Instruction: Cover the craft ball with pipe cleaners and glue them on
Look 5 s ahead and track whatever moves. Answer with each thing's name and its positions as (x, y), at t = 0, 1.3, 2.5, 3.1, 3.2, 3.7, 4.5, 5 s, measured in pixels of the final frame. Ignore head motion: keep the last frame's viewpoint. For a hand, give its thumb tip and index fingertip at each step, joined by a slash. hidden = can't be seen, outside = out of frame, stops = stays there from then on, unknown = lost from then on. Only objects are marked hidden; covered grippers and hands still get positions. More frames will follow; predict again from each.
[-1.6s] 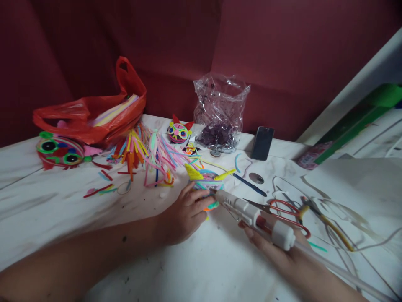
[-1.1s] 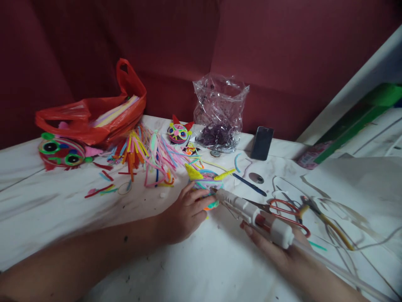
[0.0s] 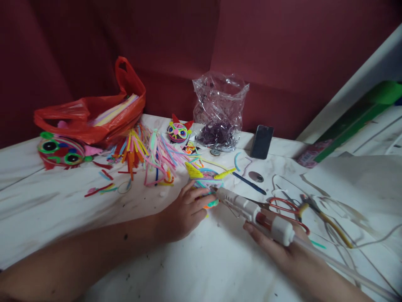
white hot glue gun: (255, 214) (254, 213) (255, 212) (254, 215) (255, 213) (253, 214) (252, 213) (288, 184)
right hand: (247, 223)/(254, 235) (246, 223)/(256, 234) (248, 224)/(256, 235) (247, 225)/(258, 238) (247, 224)/(259, 237) (245, 224)/(254, 235) (245, 223)/(252, 232) (270, 196)/(272, 199)

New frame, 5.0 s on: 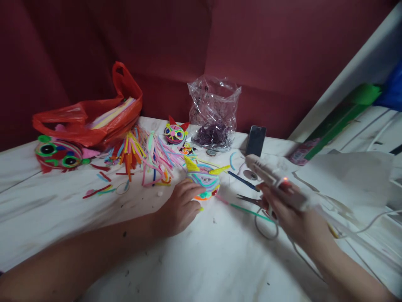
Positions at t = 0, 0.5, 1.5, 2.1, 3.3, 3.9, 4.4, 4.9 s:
pipe-cleaner-covered craft ball with yellow ears: (205, 183) (201, 184) (204, 186) (202, 185) (201, 185) (202, 191) (197, 187) (199, 189)
white hot glue gun: (276, 180) (272, 187) (266, 197) stops
small yellow pipe cleaner coil: hidden hidden (213, 190) (207, 182) hidden hidden hidden hidden
left hand: (197, 207)/(200, 210) (188, 187)/(187, 188) (198, 191)/(192, 185) (202, 182)/(196, 172) (204, 184)/(195, 168) (208, 189)/(197, 169) (203, 180)/(196, 166) (202, 183)/(195, 168)

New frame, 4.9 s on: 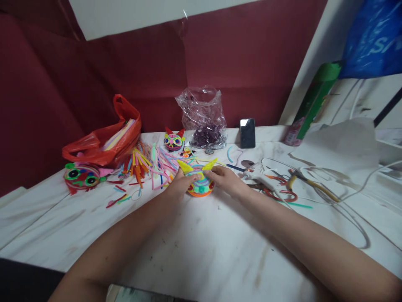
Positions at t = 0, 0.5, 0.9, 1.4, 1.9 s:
right hand: (204, 172)/(209, 178) (204, 175)/(208, 176) (204, 174)/(211, 178) (209, 166)/(208, 175) (215, 166)/(214, 172)

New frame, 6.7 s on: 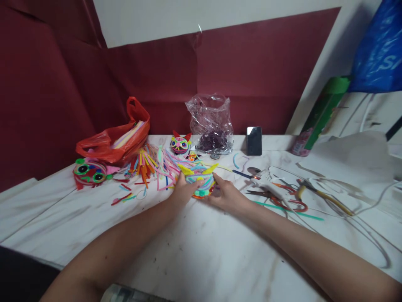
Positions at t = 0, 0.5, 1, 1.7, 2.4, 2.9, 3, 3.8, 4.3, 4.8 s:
small yellow pipe cleaner coil: (200, 179) (203, 183) (205, 187) (203, 180) (193, 173) (192, 172) (192, 171) (193, 172) (191, 171) (208, 174)
left hand: (205, 181)/(195, 167) (205, 182)/(193, 168) (198, 176)/(194, 171) (203, 181)/(195, 168) (195, 171)/(197, 168) stops

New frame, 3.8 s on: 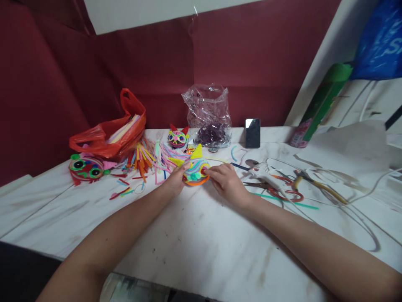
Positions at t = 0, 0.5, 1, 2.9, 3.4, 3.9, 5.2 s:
pipe-cleaner-covered craft ball with yellow ears: (196, 172) (196, 172) (202, 175) (196, 167) (196, 167) (196, 167) (195, 181)
white hot glue gun: (266, 176) (266, 176) (266, 176) (266, 176) (271, 170) (284, 153) (280, 159)
small yellow pipe cleaner coil: (190, 165) (188, 164) (205, 168) (199, 157) (199, 157) (199, 157) hidden
light pink pipe cleaner: hidden hidden hidden hidden (151, 166) (146, 167) (143, 168)
right hand: (210, 177)/(201, 173) (218, 166)/(214, 164) (203, 185)/(204, 168) (259, 152)/(262, 158) (269, 182)/(274, 180) (292, 156)/(298, 156) (204, 192)/(205, 173)

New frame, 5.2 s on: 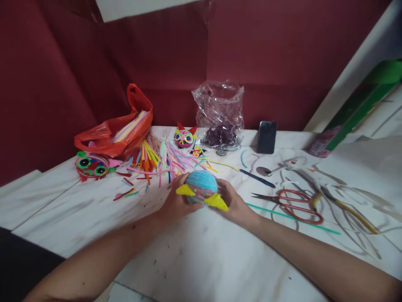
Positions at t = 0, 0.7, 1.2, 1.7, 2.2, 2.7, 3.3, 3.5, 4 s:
small yellow pipe cleaner coil: hidden (206, 211) (205, 207) (205, 207) (204, 206) (203, 207) (201, 205) stops
left hand: (201, 204)/(190, 174) (204, 214)/(194, 177) (202, 208)/(192, 176) (202, 207)/(191, 176) (202, 206)/(191, 176) (202, 211)/(192, 177) (199, 204)/(191, 174) stops
right hand: (211, 205)/(213, 182) (213, 208)/(211, 180) (213, 206)/(214, 178) (212, 205)/(213, 178) (211, 205)/(213, 178) (211, 206)/(212, 179) (218, 194)/(215, 177) (246, 157)/(245, 158) (207, 158)/(209, 163)

